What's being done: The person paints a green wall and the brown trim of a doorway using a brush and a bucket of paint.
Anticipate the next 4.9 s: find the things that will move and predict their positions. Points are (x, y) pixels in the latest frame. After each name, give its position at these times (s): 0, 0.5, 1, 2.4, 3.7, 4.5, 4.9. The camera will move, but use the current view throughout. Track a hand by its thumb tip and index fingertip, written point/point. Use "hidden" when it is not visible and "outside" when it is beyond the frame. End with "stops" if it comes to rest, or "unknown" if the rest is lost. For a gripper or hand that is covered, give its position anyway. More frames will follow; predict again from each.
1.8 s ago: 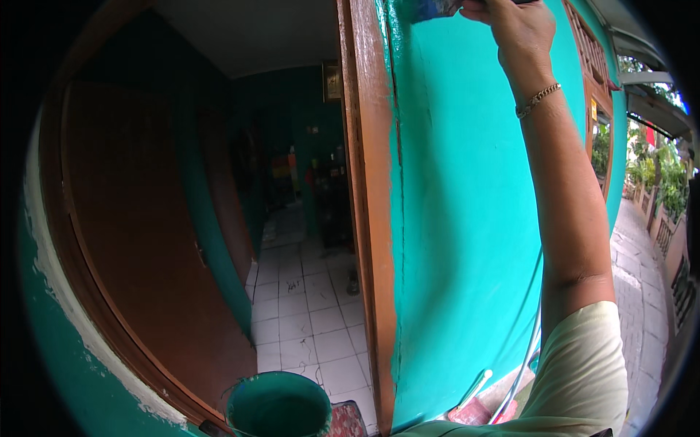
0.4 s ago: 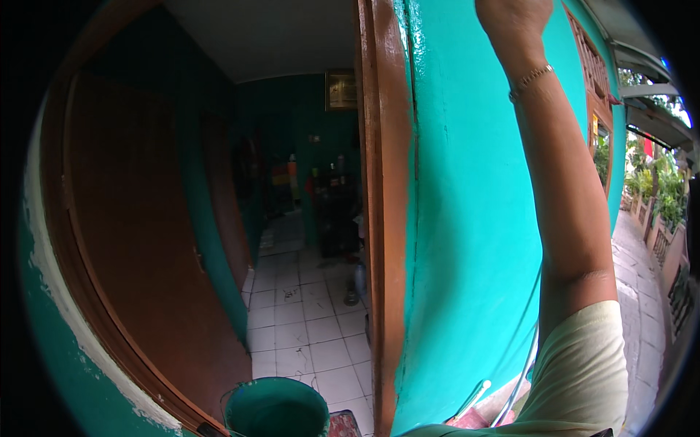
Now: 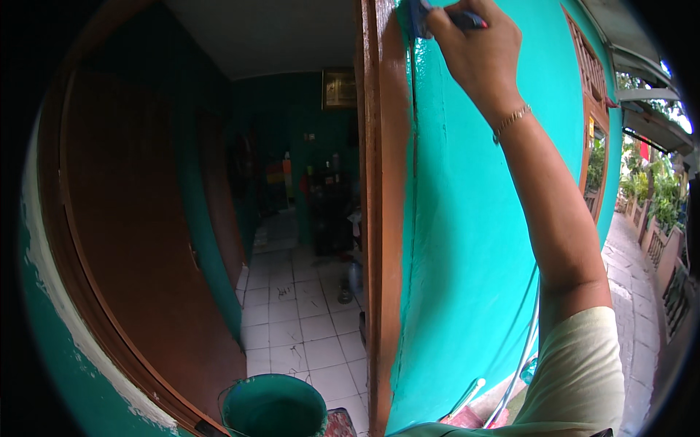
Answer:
blue paintbrush: (433, 19) (456, 100) hidden (439, 199) (435, 335) outside outside
green paint bucket: (273, 409) hidden hidden hidden (288, 417) outside outside
paint scraper with green handle: (206, 429) hidden hidden hidden (230, 433) outside outside
right hand: (435, 6)/(446, 12) (455, 68)/(470, 81) outside (445, 189)/(465, 192) (446, 333)/(463, 330) outside outside

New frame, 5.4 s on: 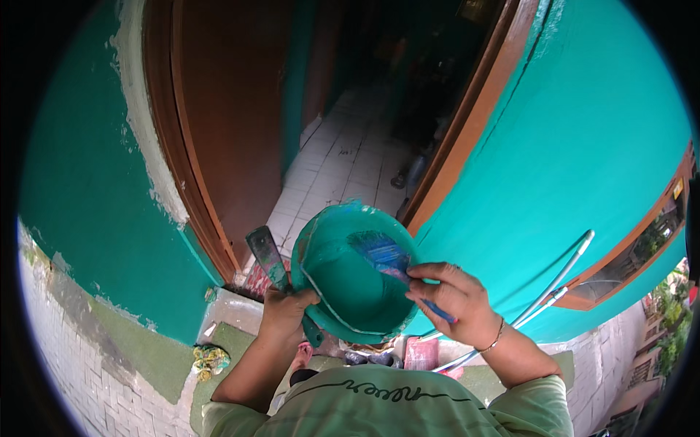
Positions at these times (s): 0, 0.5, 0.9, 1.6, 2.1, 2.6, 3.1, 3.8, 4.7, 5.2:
blue paintbrush: (398, 267) (584, 138) hidden (603, 8) hidden (606, 42) hidden hidden hidden hidden
green paint bucket: (354, 272) (339, 249) (317, 236) (313, 215) (314, 215) (310, 213) (311, 206) (302, 202) (284, 193) (277, 192)
paint scraper with green handle: (280, 280) (254, 265) (240, 250) (242, 223) (244, 225) (241, 218) (241, 210) (223, 204) (202, 201) (193, 200)
left hand: (318, 294)/(316, 278) (288, 276)/(285, 258) (267, 260)/(264, 243) (266, 235)/(265, 224) (266, 234)/(266, 224) (264, 230)/(264, 218) (267, 224)/(266, 215) (257, 223)/(252, 212) (257, 217)/(251, 209) (256, 217)/(251, 208)
right hand: (413, 299)/(413, 289) (590, 196)/(617, 190) unknown

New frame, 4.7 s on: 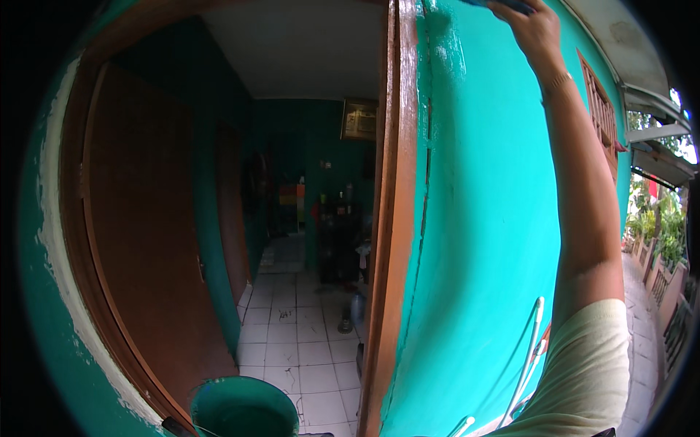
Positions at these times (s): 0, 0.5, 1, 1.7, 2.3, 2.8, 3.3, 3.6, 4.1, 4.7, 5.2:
blue paintbrush: (494, 3) (478, 69) hidden hidden (457, 313) (460, 278) (450, 284) (432, 391) (501, 154) (490, 245) (481, 223)
green paint bucket: (245, 410) (238, 410) (249, 413) (251, 415) outside outside outside outside outside stops
paint scraper with green handle: (176, 428) (168, 428) (181, 432) (183, 433) outside outside outside outside outside stops
left hand: (231, 436)/(222, 428) (231, 436)/(222, 427) outside/(228, 429) outside/(230, 431) outside outside outside outside outside outside outside
right hand: (491, 3)/outside (493, 81)/(496, 71) outside (480, 6)/(487, 3) (472, 344)/(470, 338) (472, 283)/(475, 272) (469, 310)/(469, 307) (446, 395)/(442, 389) (499, 183)/(508, 170) (518, 258)/(516, 256) (506, 238)/(506, 236)

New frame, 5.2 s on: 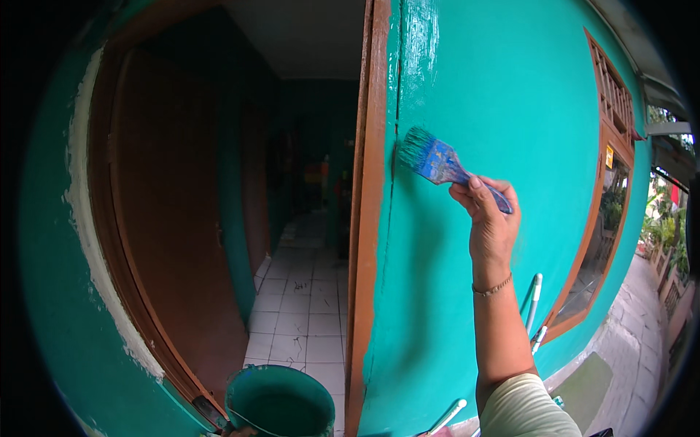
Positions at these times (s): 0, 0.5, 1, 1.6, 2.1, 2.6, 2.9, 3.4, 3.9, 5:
blue paintbrush: (451, 168) (449, 102) (416, 326) outside (455, 183) (454, 72) (447, 26) outside (413, 310) (412, 327)
green paint bucket: (280, 404) (278, 401) (280, 400) (263, 381) (255, 366) (260, 364) (252, 369) (251, 374) (280, 397) (297, 425)
paint scraper with green handle: (213, 416) (212, 414) (212, 412) (195, 392) (189, 373) (191, 373) (184, 378) (187, 383) (223, 410) outside
left hand: (251, 427)/(244, 417) (250, 425)/(247, 422) (248, 422)/(243, 414) (237, 411)/(229, 403) (225, 392)/(219, 384) (229, 388)/(225, 385) (227, 389)/(223, 384) (229, 393)/(223, 383) (248, 419)/(241, 407) outside
right hand: (476, 183)/(479, 183) (454, 134)/(461, 127) (425, 330)/(423, 320) outside (471, 189)/(475, 176) outside (457, 22)/(457, 12) outside (431, 341)/(422, 333) (425, 355)/(417, 348)

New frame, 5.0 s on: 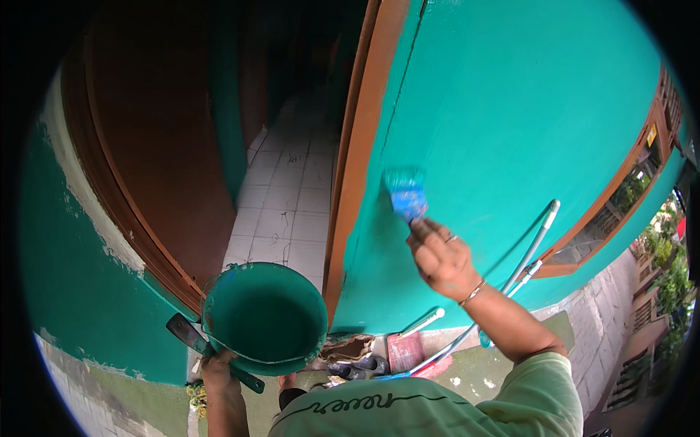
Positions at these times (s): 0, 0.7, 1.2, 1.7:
blue paintbrush: (412, 210) (484, 100) (367, 284) (380, 245)
green paint bucket: (265, 318) (265, 344) (265, 353) (256, 350)
paint scraper with green handle: (206, 349) (208, 375) (210, 383) (201, 376)
left hand: (234, 353)/(226, 337) (235, 379)/(226, 362) (236, 386)/(229, 373) (229, 379)/(221, 365)
right hand: (422, 249)/(414, 237) (479, 138)/(486, 131) (375, 309)/(368, 301) (390, 259)/(389, 256)

